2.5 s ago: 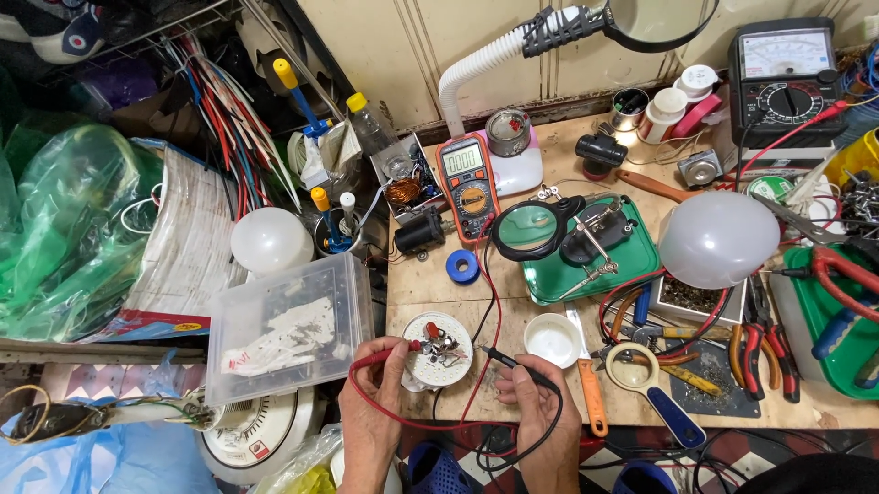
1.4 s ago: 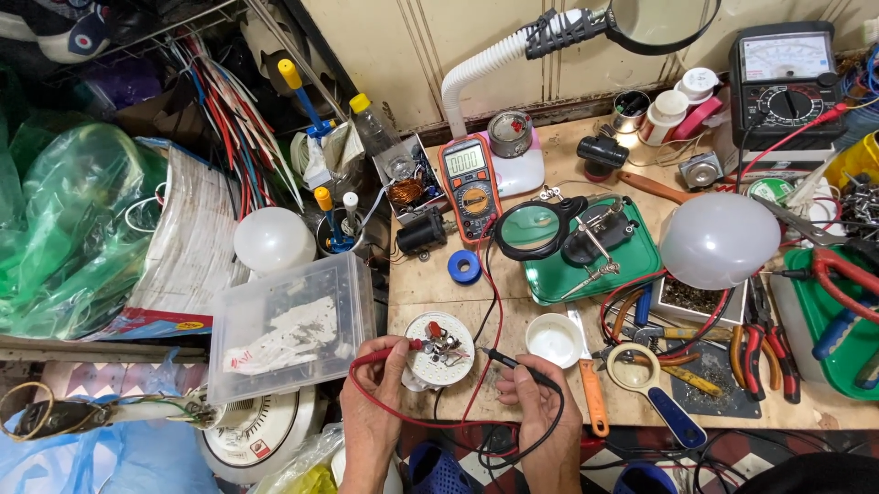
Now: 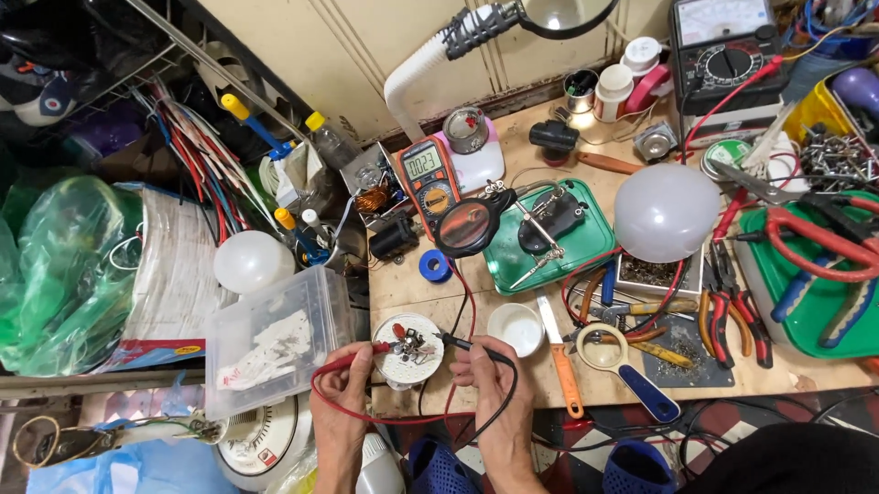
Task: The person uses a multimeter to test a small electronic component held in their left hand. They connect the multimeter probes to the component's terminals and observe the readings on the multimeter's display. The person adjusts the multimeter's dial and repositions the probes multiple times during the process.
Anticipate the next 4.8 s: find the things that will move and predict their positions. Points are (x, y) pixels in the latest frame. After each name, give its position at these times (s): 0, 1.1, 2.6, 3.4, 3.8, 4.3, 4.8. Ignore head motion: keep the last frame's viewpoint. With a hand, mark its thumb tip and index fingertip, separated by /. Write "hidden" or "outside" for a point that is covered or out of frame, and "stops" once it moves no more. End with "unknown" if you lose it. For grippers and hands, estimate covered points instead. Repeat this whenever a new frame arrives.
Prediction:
black multimeter probe: (471, 347) (468, 367) (461, 351) (458, 346) (458, 332) (459, 324) (456, 323)
right hand: (479, 350)/(472, 342) (478, 370)/(468, 356) (468, 349)/(457, 347) (464, 342)/(455, 342) (465, 321)/(457, 328) (461, 308)/(458, 344) (455, 310)/(452, 328)

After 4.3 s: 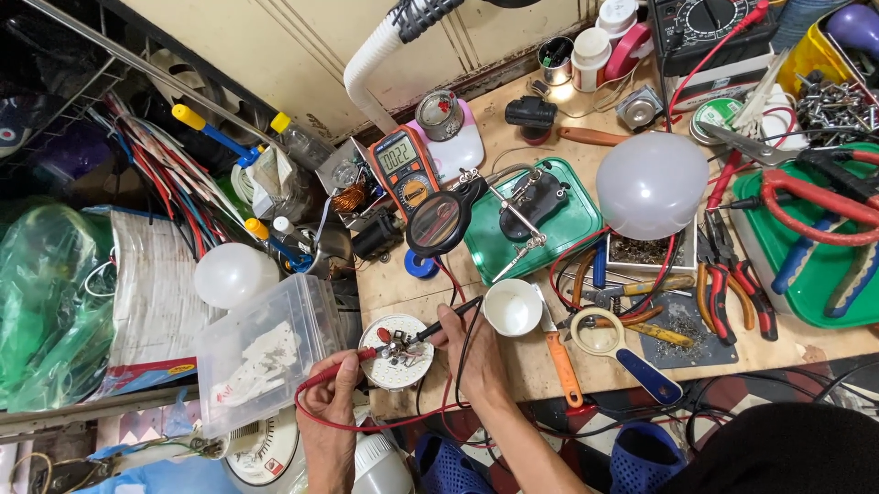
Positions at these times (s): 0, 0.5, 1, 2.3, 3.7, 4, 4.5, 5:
red multimeter probe: (346, 361) (347, 360) (346, 361) (370, 352) (345, 366) (332, 376) (336, 369) (340, 368)
left hand: (353, 358)/(357, 353) (353, 358)/(355, 352) (353, 358)/(356, 354) (382, 337)/(383, 338) (357, 353)/(361, 353) (339, 370)/(350, 365) (343, 363)/(353, 358) (347, 361)/(355, 356)
right hand: (442, 307)/(443, 343) (437, 308)/(437, 327) (434, 309)/(436, 328) (434, 302)/(436, 321) (426, 305)/(431, 320) (417, 312)/(423, 328) (418, 307)/(426, 329) (422, 309)/(427, 320)

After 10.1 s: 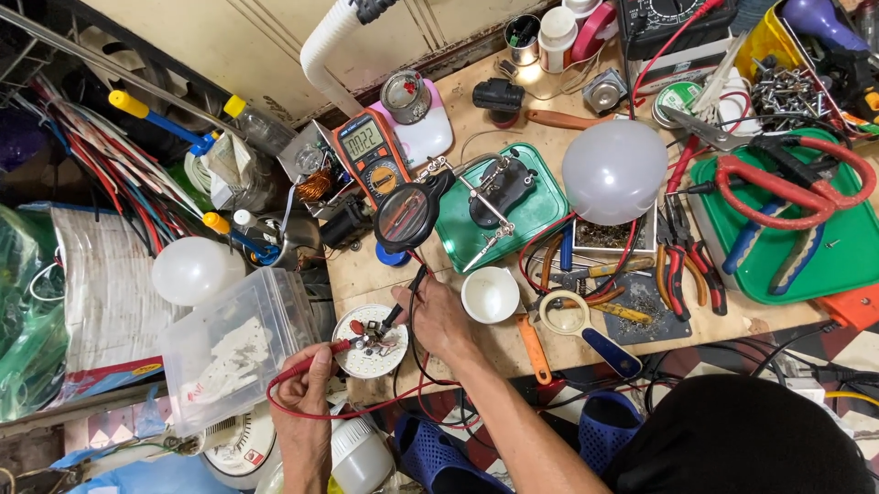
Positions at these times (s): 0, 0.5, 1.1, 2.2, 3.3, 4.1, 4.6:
red multimeter probe: (321, 355) (322, 355) (322, 356) (329, 357) (293, 362) (299, 359) (292, 354)
left hand: (326, 352)/(329, 345) (327, 352)/(330, 345) (327, 352)/(330, 345) (318, 366)/(313, 379) (299, 355)/(311, 352) (303, 355)/(314, 352) (299, 346)/(313, 345)

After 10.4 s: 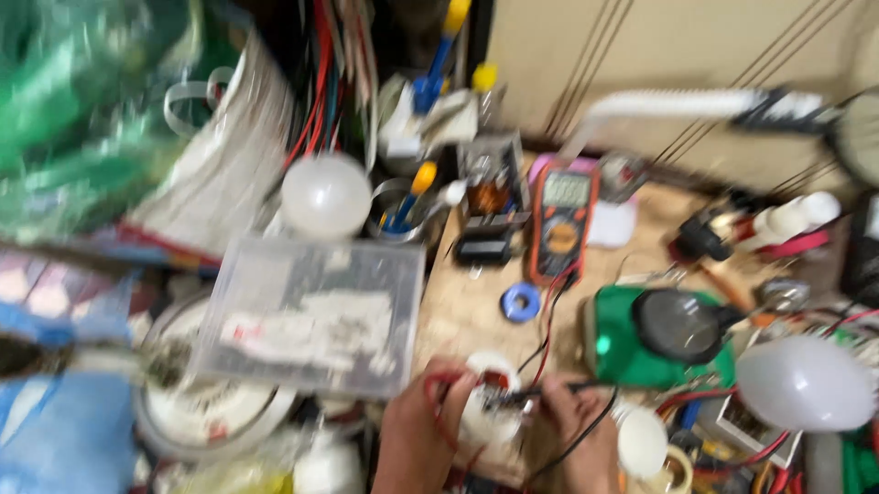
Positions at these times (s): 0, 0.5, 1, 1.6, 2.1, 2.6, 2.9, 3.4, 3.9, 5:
red multimeter probe: (455, 380) (461, 373) (466, 367) (464, 368) (463, 369) (457, 373) stops
black multimeter probe: (544, 391) (551, 385) (556, 380) (562, 394) (555, 393) (553, 397) (552, 398) (552, 398) (553, 398) (549, 391)

